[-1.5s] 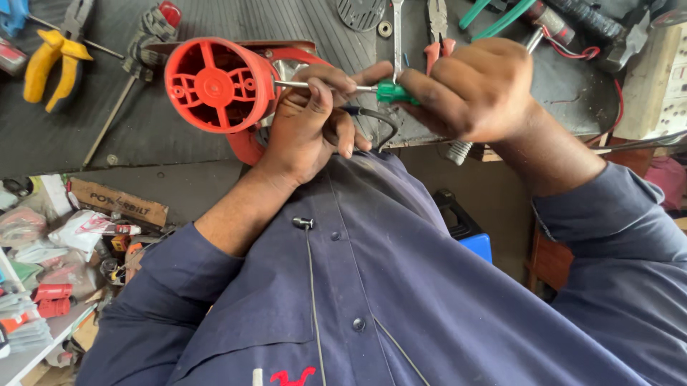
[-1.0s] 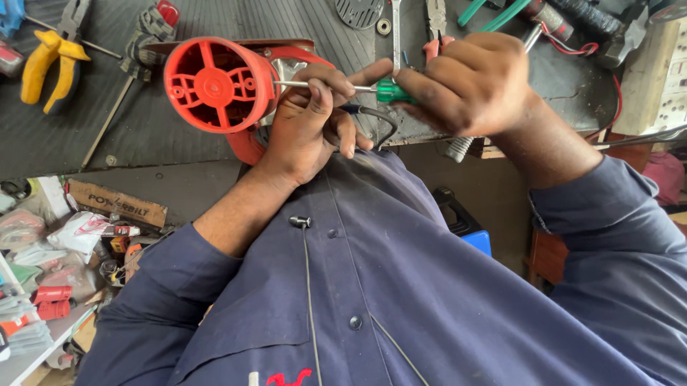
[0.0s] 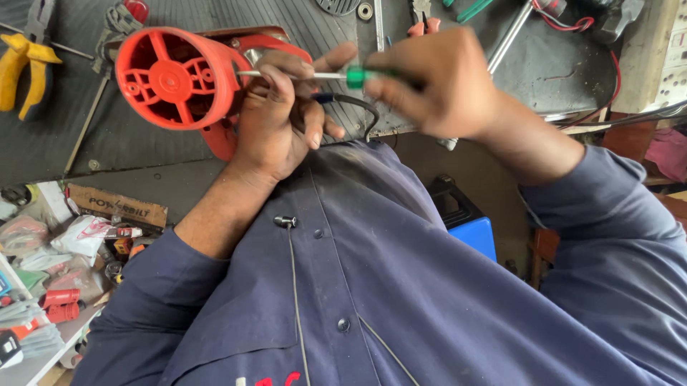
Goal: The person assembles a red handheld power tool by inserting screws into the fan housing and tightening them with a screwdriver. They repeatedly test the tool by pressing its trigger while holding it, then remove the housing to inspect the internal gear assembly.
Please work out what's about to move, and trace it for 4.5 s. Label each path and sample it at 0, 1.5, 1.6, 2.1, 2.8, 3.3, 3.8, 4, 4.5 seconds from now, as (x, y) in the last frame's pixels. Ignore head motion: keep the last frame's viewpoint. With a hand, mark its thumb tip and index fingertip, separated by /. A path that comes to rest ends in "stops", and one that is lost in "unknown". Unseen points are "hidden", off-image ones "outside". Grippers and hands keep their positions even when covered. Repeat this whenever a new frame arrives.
red power tool: (204, 86) (190, 85) (190, 85) (151, 59) outside outside (130, 38) (145, 64) (191, 85)
green-handled screwdriver: (350, 76) (120, 199) (83, 169) (108, 104) (106, 86) (107, 85) outside outside (60, 218)
left hand: (271, 71)/(303, 78) (89, 213)/(158, 197) (43, 168)/(110, 163) (93, 89)/(88, 81) (101, 76)/(98, 72) (97, 78)/(103, 72) outside outside (101, 175)/(89, 156)
right hand: (363, 92)/(368, 63) (314, 155)/(323, 70) (265, 164)/(271, 63) (177, 88)/(116, 9) outside outside (162, 64)/outside (167, 129)/outside (183, 133)/(166, 19)

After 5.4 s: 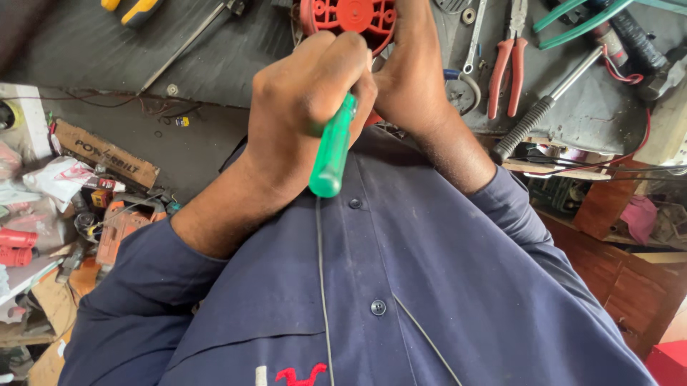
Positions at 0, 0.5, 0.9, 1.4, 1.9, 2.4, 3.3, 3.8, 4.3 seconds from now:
red power tool: (352, 21) (353, 28) (352, 25) (350, 44) (321, 52) (317, 47) (350, 60) (323, 54) (323, 54)
green-handled screwdriver: (343, 109) (337, 111) (334, 108) (232, 77) (265, 66) (261, 64) (217, 69) outside outside
left hand: (356, 67)/(347, 77) (358, 55)/(342, 75) (361, 54)/(341, 76) (288, 38)/(279, 15) (313, 49)/outside (313, 44)/outside (249, 29)/(256, 5) outside outside
right hand: (343, 55)/outside (351, 54)/(381, 2) (344, 55)/outside (364, 102)/(405, 31) (384, 96)/(400, 38) (396, 99)/(410, 36) (381, 92)/(391, 62) (402, 128)/(426, 120) (416, 196)/(423, 195)

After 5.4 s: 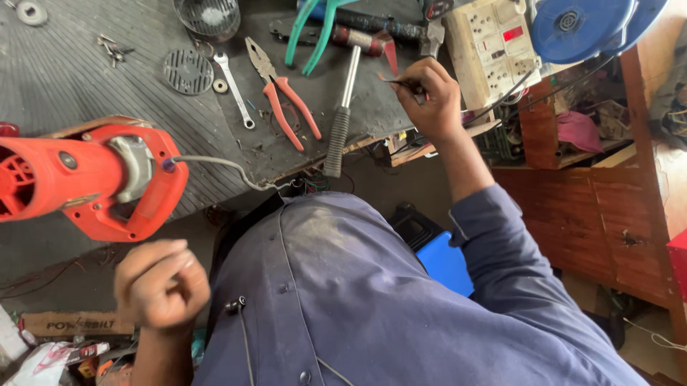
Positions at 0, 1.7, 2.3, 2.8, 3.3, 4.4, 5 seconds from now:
red power tool: (86, 177) (86, 177) (86, 177) (86, 177) (123, 155) (116, 162) (123, 165)
black test lead wire: (401, 83) hidden hidden hidden outside outside outside
left hand: (179, 248)/(176, 255) (234, 248)/(243, 241) (222, 244)/(226, 243) (182, 250)/(162, 230) (164, 214)/(156, 212) (132, 230)/(90, 199) (131, 226)/(107, 220)

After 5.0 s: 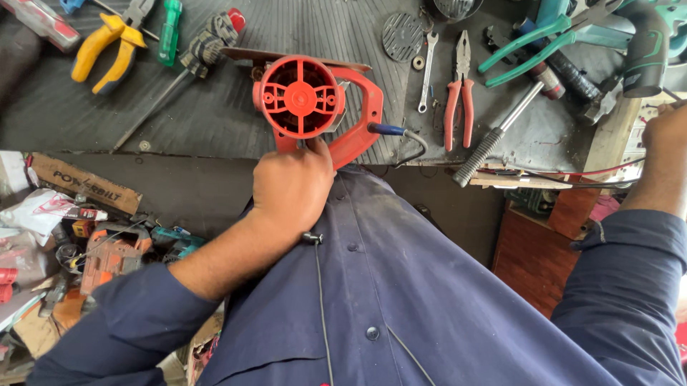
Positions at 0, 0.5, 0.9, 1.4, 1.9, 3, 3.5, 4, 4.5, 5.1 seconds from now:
red power tool: (313, 107) (280, 107) (304, 100) (311, 101) stops
black test lead wire: (672, 95) (671, 97) (657, 94) (655, 109) (654, 109) hidden hidden hidden hidden (654, 111)
left hand: (319, 172)/(307, 160) (336, 170)/(314, 167) (308, 174)/(297, 148) (312, 180)/(303, 147) (305, 168)/(319, 140) (306, 167)/(308, 155) stops
right hand: (668, 83)/(667, 73) outside (665, 87)/(658, 81) (663, 88)/(651, 87) (659, 85)/(644, 87) unknown

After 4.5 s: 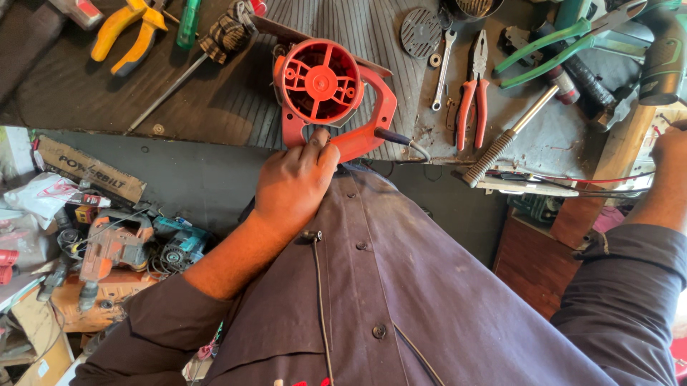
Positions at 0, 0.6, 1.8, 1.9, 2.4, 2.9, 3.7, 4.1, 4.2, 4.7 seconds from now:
red power tool: (330, 92) (329, 93) (306, 113) stops
black test lead wire: hidden (670, 121) (674, 107) (673, 107) (677, 109) (635, 186) (645, 182) (635, 155) (639, 161) (631, 179)
left hand: (324, 159)/(324, 150) (323, 156)/(324, 149) (342, 182)/(335, 181) (345, 183)/(339, 182) (361, 190)/(356, 186) (377, 194)/(371, 188) stops

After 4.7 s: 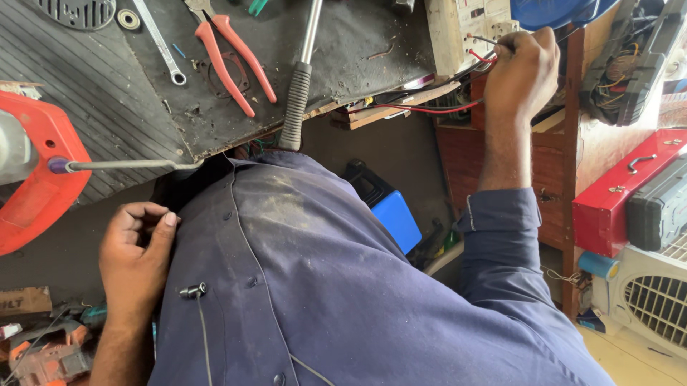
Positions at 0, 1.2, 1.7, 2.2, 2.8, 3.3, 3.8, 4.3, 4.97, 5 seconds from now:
red power tool: (30, 163) (30, 163) (30, 163) (30, 163) (43, 118) (55, 145) (53, 144) (60, 146) stops
black test lead wire: (489, 42) (476, 50) (482, 59) stops
left hand: (171, 216)/(163, 211) (172, 218)/(163, 214) (168, 220)/(159, 215) (85, 230)/(109, 229) outside outside outside outside stops
right hand: (498, 50)/(502, 48) (469, 45)/(474, 38) (537, 96)/(546, 91) (192, 222)/(181, 213) outside outside outside outside outside outside

